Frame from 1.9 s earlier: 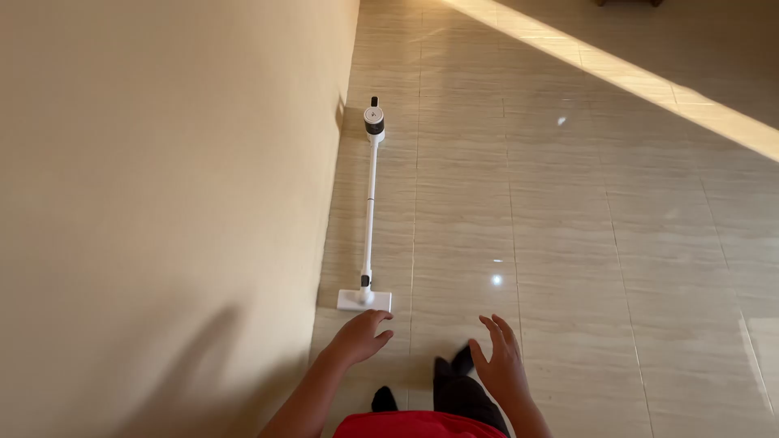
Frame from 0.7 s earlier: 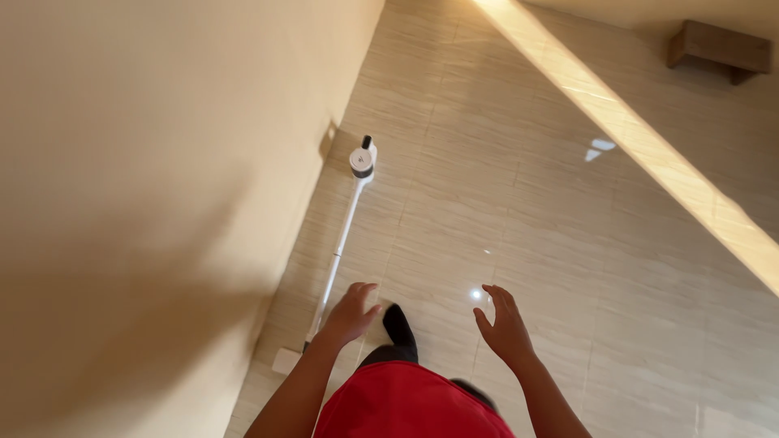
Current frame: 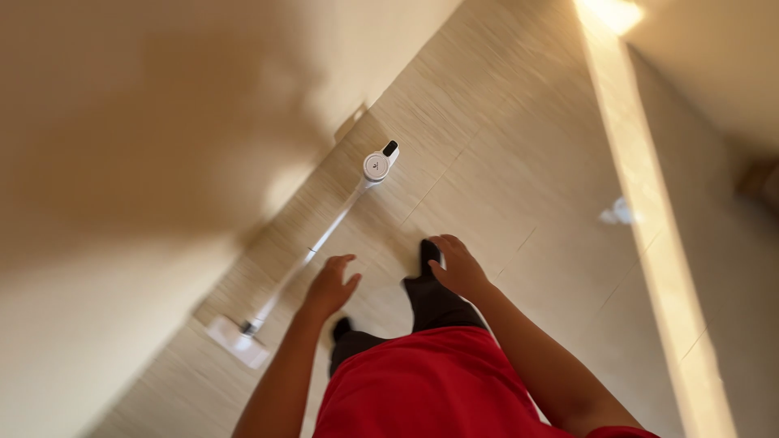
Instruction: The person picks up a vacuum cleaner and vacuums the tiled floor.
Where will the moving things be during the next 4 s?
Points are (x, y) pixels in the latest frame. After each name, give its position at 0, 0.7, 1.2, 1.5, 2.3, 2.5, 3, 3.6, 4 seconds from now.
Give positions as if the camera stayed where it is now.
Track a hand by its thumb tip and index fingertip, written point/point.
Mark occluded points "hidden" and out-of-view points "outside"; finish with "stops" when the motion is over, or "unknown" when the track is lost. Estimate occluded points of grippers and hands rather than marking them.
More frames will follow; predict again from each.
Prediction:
white cordless stick vacuum cleaner: (374, 173) (374, 173) (374, 173) (382, 180) (387, 228) (389, 252) (407, 331) (429, 390) (455, 373)
left hand: (359, 276)/(353, 256) (385, 184)/(363, 165) (375, 182)/(361, 167) (368, 196)/(357, 188) (383, 236)/(376, 233) (389, 268)/(376, 261) (412, 365)/(397, 350) outside/(414, 422) (486, 436)/(442, 401)
right hand: (432, 264)/(432, 239) (421, 170)/(416, 141) (404, 161)/(389, 144) (402, 164)/(395, 156) (416, 211)/(412, 194) (420, 250)/(418, 227) (465, 371)/(436, 325) outside/(476, 416) outside

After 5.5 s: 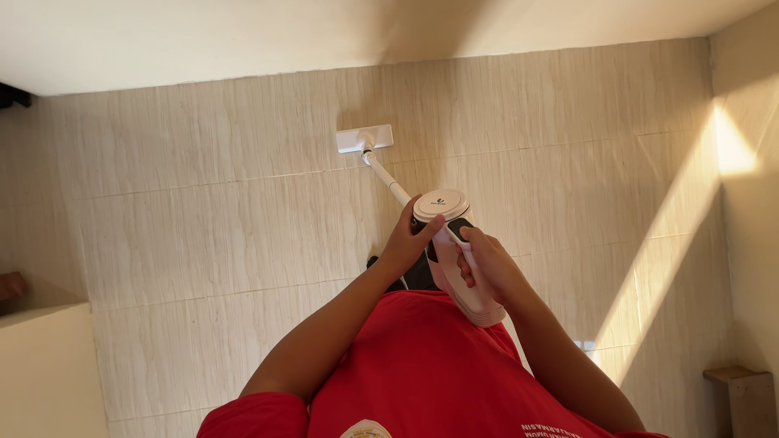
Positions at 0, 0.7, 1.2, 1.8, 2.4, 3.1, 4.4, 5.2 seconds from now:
white cordless stick vacuum cleaner: (438, 207) (437, 205) (442, 204) (441, 209) (445, 198) (470, 116) (263, 37) outside
left hand: (439, 217)/(424, 197) (441, 216)/(421, 192) (393, 207)/(391, 200) (380, 237)/(375, 233) (379, 236)/(376, 233) (394, 207)/(385, 209) (302, 199)/(302, 208) (253, 122)/(260, 133)
right hand: (467, 228)/(460, 253) (462, 227)/(455, 249) (467, 226)/(463, 248) (466, 233)/(473, 257) (457, 241)/(467, 238) (505, 136)/(510, 139) (314, 38)/(304, 31) outside

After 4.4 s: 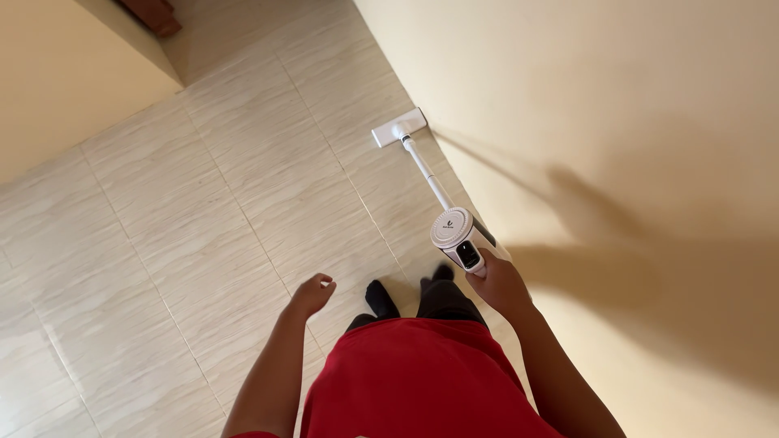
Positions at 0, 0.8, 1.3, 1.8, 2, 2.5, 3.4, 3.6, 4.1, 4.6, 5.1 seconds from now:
white cordless stick vacuum cleaner: (452, 226) (454, 79) (421, 29) outside outside (377, 36) outside outside outside (396, 1) outside
left hand: (335, 285)/(329, 282) (384, 218)/(378, 221) (372, 234)/(365, 241) (318, 198)/(313, 206) (308, 193)/(304, 199) (292, 201)/(289, 207) (345, 143)/(340, 151) (353, 143)/(350, 153) (356, 169)/(350, 176) (337, 178)/(333, 186) (353, 159)/(348, 166)
right hand: (469, 274)/(473, 258) (471, 109)/(476, 103) (436, 55)/(443, 50) (388, 21)/(395, 11) (377, 18)/(386, 14) (392, 65)/(400, 57) outside outside (411, 9)/(417, 10) (409, 30)/(419, 39) outside

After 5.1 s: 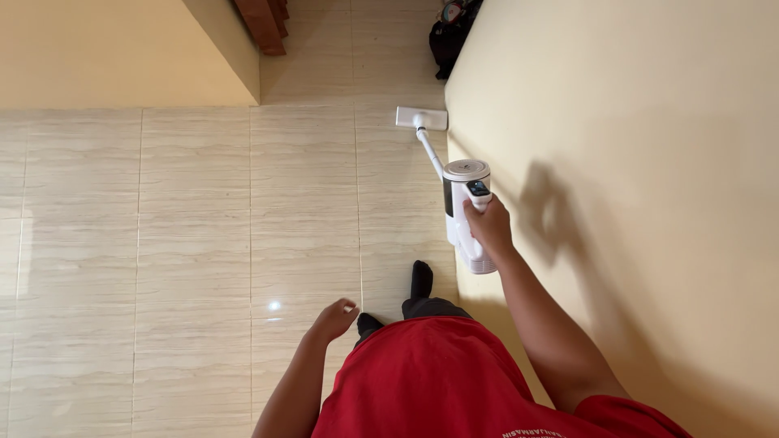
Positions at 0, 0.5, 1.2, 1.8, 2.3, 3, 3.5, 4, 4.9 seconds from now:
white cordless stick vacuum cleaner: (464, 173) (469, 139) (477, 208) (468, 154) (467, 161) (476, 142) (465, 103) (461, 145) (468, 145)
left hand: (359, 309)/(353, 306) (340, 317)/(332, 316) (349, 290)/(341, 287) (351, 295)/(344, 293) (351, 313)/(342, 312) (363, 298)/(355, 296) (370, 295)/(362, 295) (371, 290)/(365, 290) (348, 299)/(341, 298)
right hand: (464, 202)/(470, 207) (473, 168)/(479, 170) (490, 249)/(495, 235) (477, 185)/(481, 187) (475, 194)/(480, 193) (484, 172)/(489, 173) (471, 133)/(475, 130) (467, 179)/(471, 174) (472, 173)/(477, 175)

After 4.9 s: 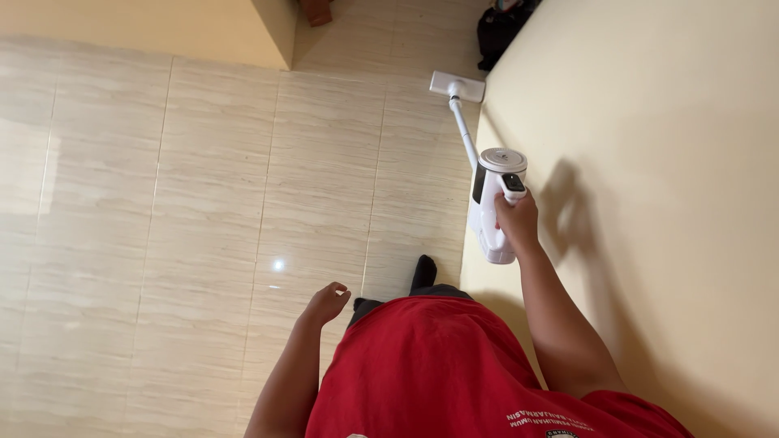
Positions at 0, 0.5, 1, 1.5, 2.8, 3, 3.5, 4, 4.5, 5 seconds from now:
white cordless stick vacuum cleaner: (499, 163) (477, 190) (463, 239) (434, 228) (410, 110) (411, 101) (370, 106) (386, 122) (374, 155) (345, 101)
left hand: (349, 292)/(342, 289) (353, 308)/(347, 304) (329, 315)/(321, 309) (326, 338)/(320, 333) (377, 295)/(372, 298) (374, 282)/(369, 284) (374, 270)/(369, 271) (318, 282)/(311, 284) (300, 262)/(296, 259) (293, 300)/(288, 304)
right hand: (497, 193)/(502, 195) (478, 231)/(484, 223) (475, 283)/(483, 271) (451, 268)/(456, 257) (447, 129)/(447, 118) (451, 117)/(452, 109) (407, 127)/(405, 113) (416, 152)/(418, 138) (396, 190)/(403, 177) (370, 132)/(374, 120)

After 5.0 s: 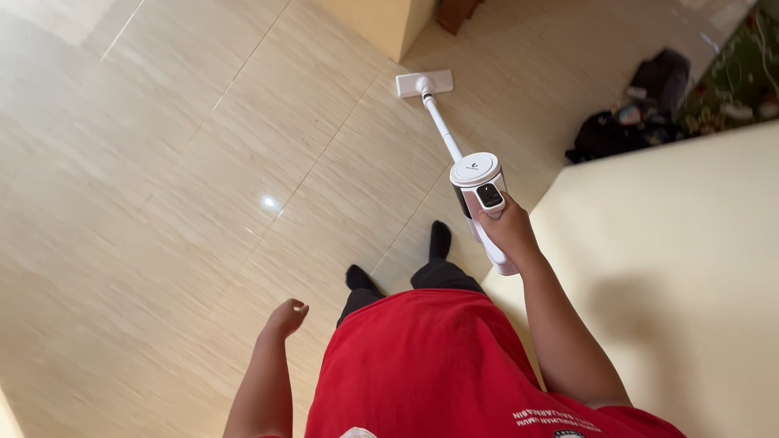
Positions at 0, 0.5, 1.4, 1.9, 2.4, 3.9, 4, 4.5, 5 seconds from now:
white cordless stick vacuum cleaner: (473, 170) (515, 161) (470, 128) (461, 154) (481, 178) (398, 154) (386, 154) (368, 175) (364, 172)
left hand: (313, 303)/(304, 302) (429, 250)/(422, 246) (394, 280)/(386, 279) (352, 276)/(344, 273) (331, 269)/(324, 266) (396, 232)/(386, 186) (383, 228)/(375, 189) (355, 239)/(354, 215) (364, 220)/(348, 219)
right hand: (482, 213)/(489, 200) (548, 200)/(549, 186) (498, 163)/(500, 150) (484, 194)/(486, 175) (500, 219)/(504, 207) (389, 191)/(389, 184) (394, 201)/(388, 193) (465, 245)/(470, 240) (483, 269)/(488, 266)

